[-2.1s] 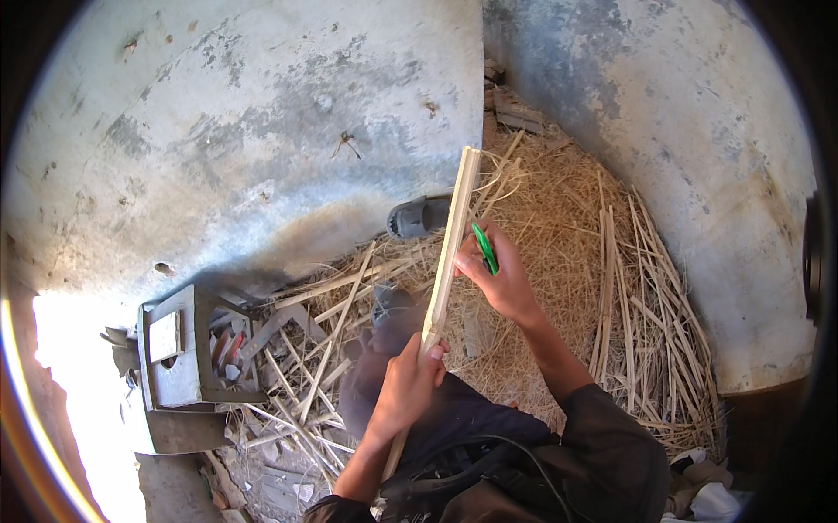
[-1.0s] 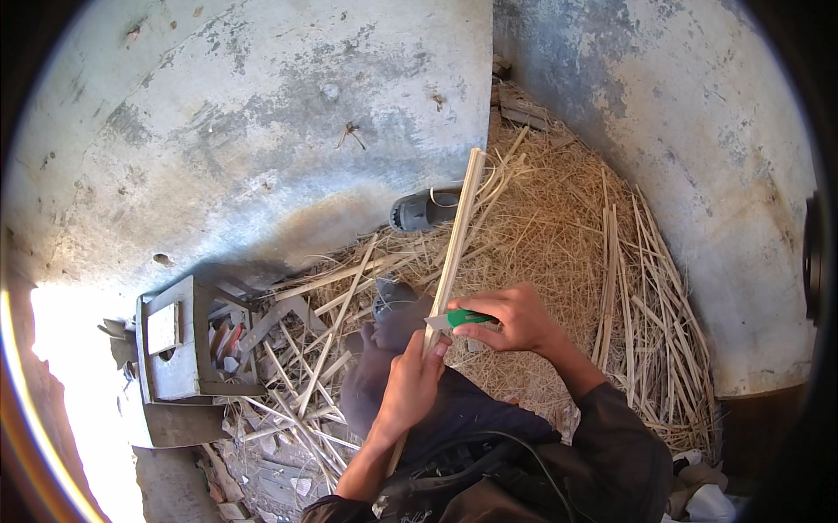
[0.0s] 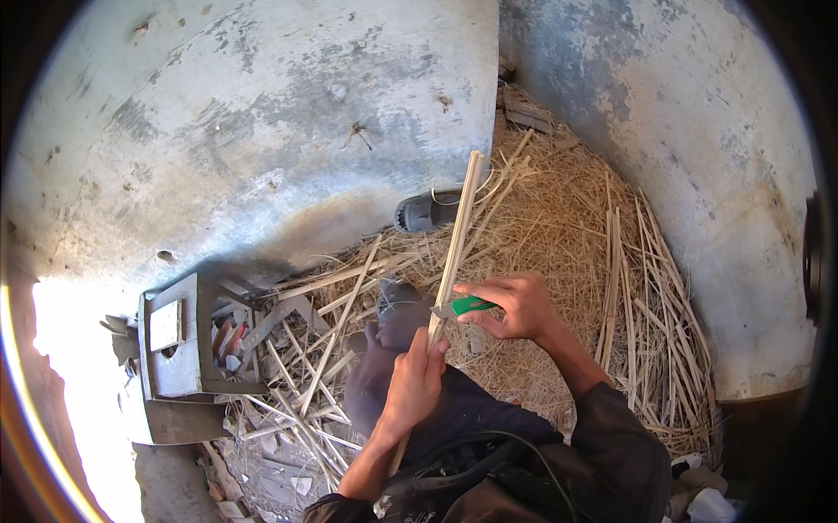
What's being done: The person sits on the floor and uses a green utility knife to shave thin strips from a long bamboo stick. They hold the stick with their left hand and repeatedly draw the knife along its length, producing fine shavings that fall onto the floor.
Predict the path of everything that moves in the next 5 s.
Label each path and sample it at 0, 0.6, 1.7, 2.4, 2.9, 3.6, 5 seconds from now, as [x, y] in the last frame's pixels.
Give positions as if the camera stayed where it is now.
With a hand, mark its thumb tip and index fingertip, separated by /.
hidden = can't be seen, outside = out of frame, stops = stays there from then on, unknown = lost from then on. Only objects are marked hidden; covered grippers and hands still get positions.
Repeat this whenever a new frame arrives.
long bamboo stick: [441, 303] [435, 302] [439, 308] [435, 308] [449, 312] [445, 317] [448, 321]
green utility knife: [467, 305] [462, 302] [470, 268] [469, 257] [557, 178] [471, 319] [563, 223]
left hand: [442, 343]/[440, 345] [437, 341]/[436, 342] [434, 344]/[441, 346] [436, 343]/[431, 345] [438, 354]/[448, 359] [430, 351]/[455, 348] [436, 357]/[453, 350]
right hand: [461, 320]/[460, 289] [453, 315]/[457, 283] [459, 279]/[465, 260] [459, 268]/[466, 246] [553, 181]/[549, 178] [460, 334]/[473, 313] [553, 227]/[553, 225]

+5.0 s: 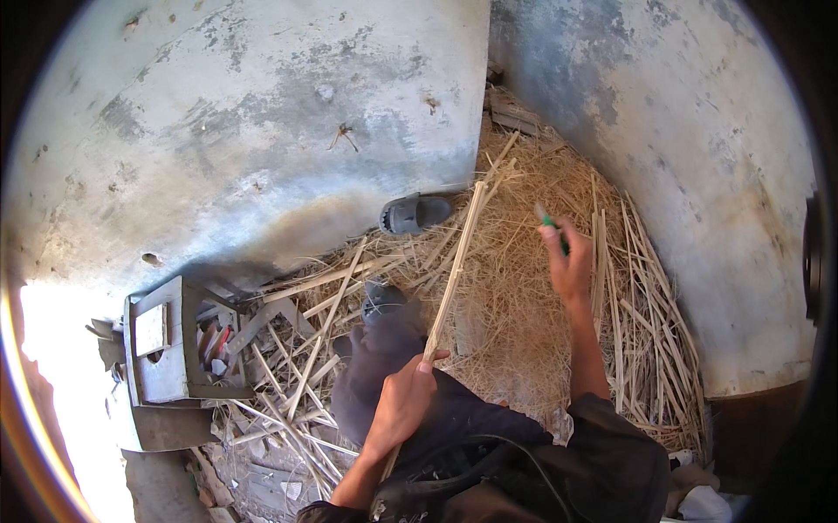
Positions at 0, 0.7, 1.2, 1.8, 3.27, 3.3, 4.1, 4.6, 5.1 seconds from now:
green utility knife: [551, 226] [467, 332] [458, 332] [459, 324] [483, 294] [483, 294] [484, 307] [476, 299] [480, 273]
left hand: [426, 361]/[442, 353] [431, 360]/[439, 338] [429, 356]/[427, 333] [429, 356]/[426, 333] [434, 367]/[431, 343] [434, 367]/[430, 343] [428, 363]/[446, 356] [424, 363]/[440, 359] [423, 363]/[440, 362]
right hand: [542, 231]/[542, 229] [454, 348]/[463, 327] [444, 346]/[458, 328] [446, 338]/[463, 318] [469, 305]/[481, 289] [469, 304]/[481, 288] [476, 312]/[482, 296] [463, 311]/[470, 290] [468, 282]/[474, 265]

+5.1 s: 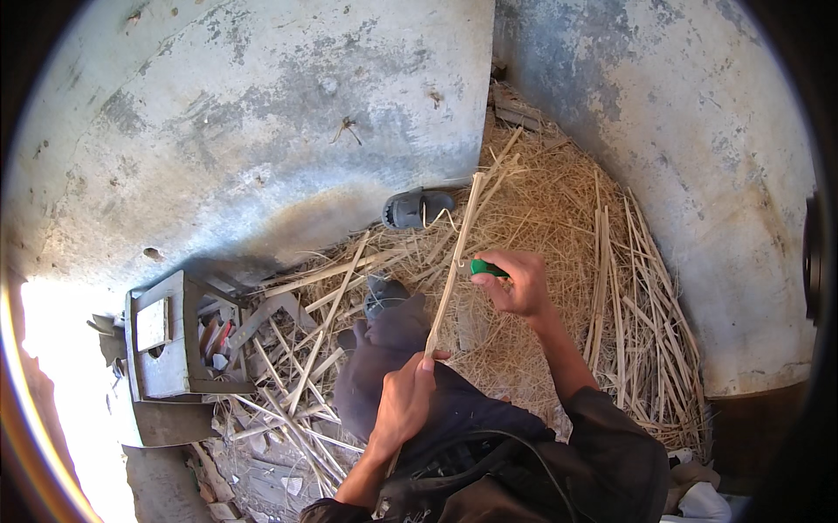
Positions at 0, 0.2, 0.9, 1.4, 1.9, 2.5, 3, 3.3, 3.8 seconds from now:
green utility knife: [483, 267] [485, 254] [484, 232] [547, 191] [495, 261] [515, 235] [544, 231] [500, 259] [498, 245]
right hand: [471, 276]/[478, 259] [471, 264]/[477, 247] [471, 239]/[475, 223] [546, 196]/[536, 197] [481, 268]/[488, 254] [506, 235]/[511, 232] [540, 236]/[532, 238] [485, 266]/[491, 253] [482, 254]/[490, 241]

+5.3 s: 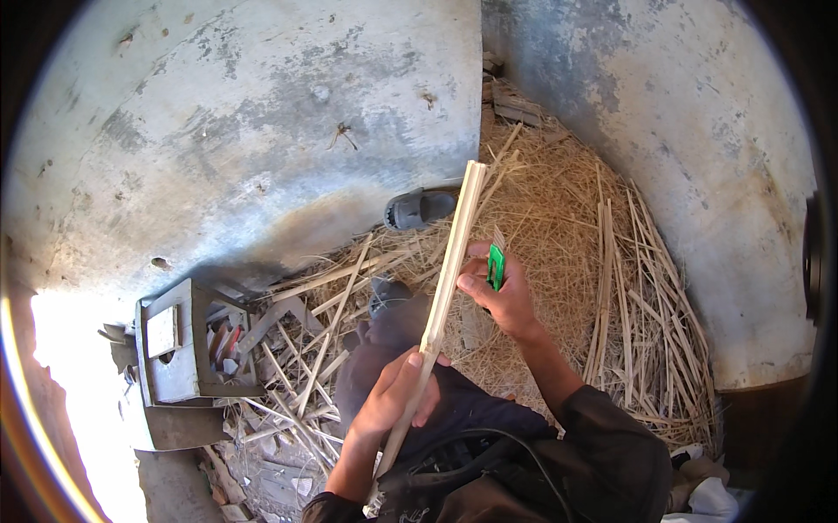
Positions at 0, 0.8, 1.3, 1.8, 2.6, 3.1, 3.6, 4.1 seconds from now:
long bamboo stick: [437, 318] [442, 296] [430, 298] [425, 301] [429, 302] [427, 309] stops
green utility knife: [496, 264] [475, 298] [454, 332] [447, 327] [521, 232] [450, 337] [449, 329] [548, 218]
left hand: [411, 351]/[443, 368] [416, 331]/[439, 354] [407, 332]/[430, 356] [451, 355]/[439, 334] [447, 362]/[428, 373] [441, 356]/[435, 343] [439, 356]/[433, 342] [445, 362]/[429, 369]
right hand: [459, 280]/[459, 252] [466, 315]/[452, 287] [442, 350]/[437, 320] [436, 343]/[433, 318] [522, 239]/[513, 238] [441, 354]/[444, 328] [441, 345]/[444, 321] [533, 218]/[533, 222]

